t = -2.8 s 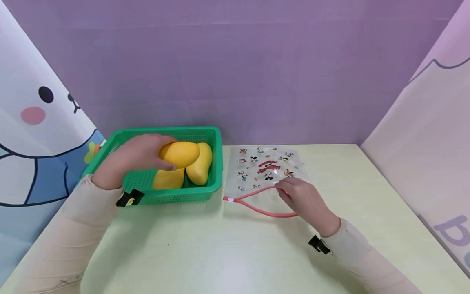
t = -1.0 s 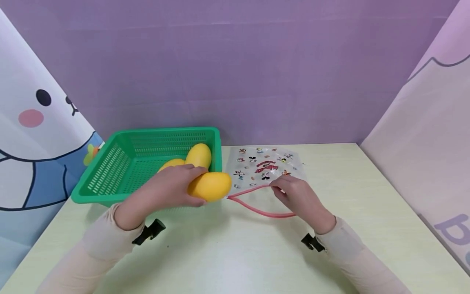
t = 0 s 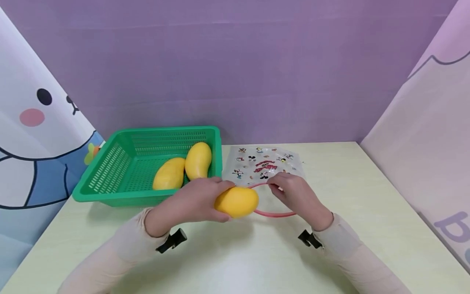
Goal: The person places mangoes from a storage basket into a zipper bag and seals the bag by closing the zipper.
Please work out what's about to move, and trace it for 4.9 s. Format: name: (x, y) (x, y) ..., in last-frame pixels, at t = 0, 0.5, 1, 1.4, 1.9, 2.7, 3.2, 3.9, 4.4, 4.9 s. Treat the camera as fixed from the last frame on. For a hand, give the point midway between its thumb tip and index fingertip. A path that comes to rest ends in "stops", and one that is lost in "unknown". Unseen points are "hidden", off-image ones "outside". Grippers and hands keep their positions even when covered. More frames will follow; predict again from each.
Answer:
yellow mango: (236, 202) (246, 206) (249, 204) (255, 205) (262, 205) (268, 204) (269, 201) (269, 194) (267, 191) (267, 190)
left hand: (232, 205) (240, 207) (243, 207) (249, 208) (255, 208) (263, 207) (265, 205) (266, 201) (267, 196) (267, 195)
right hand: (269, 188) (267, 187) (267, 186) (266, 185) (265, 184) (265, 181) (267, 179) stops

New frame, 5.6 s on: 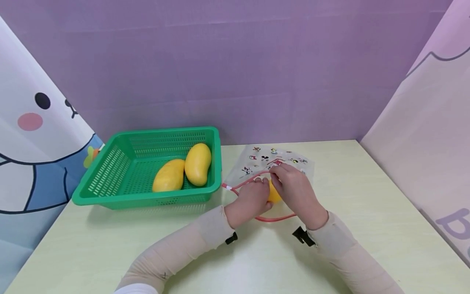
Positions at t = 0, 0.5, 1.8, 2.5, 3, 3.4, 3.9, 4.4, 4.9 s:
left hand: (268, 195) (269, 194) (273, 186) (271, 187) (270, 193) (265, 201) (262, 209) (252, 202) (239, 195)

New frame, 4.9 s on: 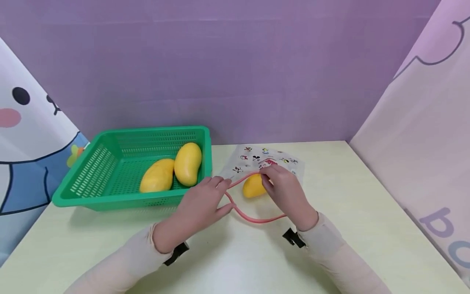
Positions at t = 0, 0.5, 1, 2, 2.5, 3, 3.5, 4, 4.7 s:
left hand: (230, 195) (216, 185) (203, 175) (178, 161) (170, 162) (163, 162) (159, 164) (160, 169) (161, 177)

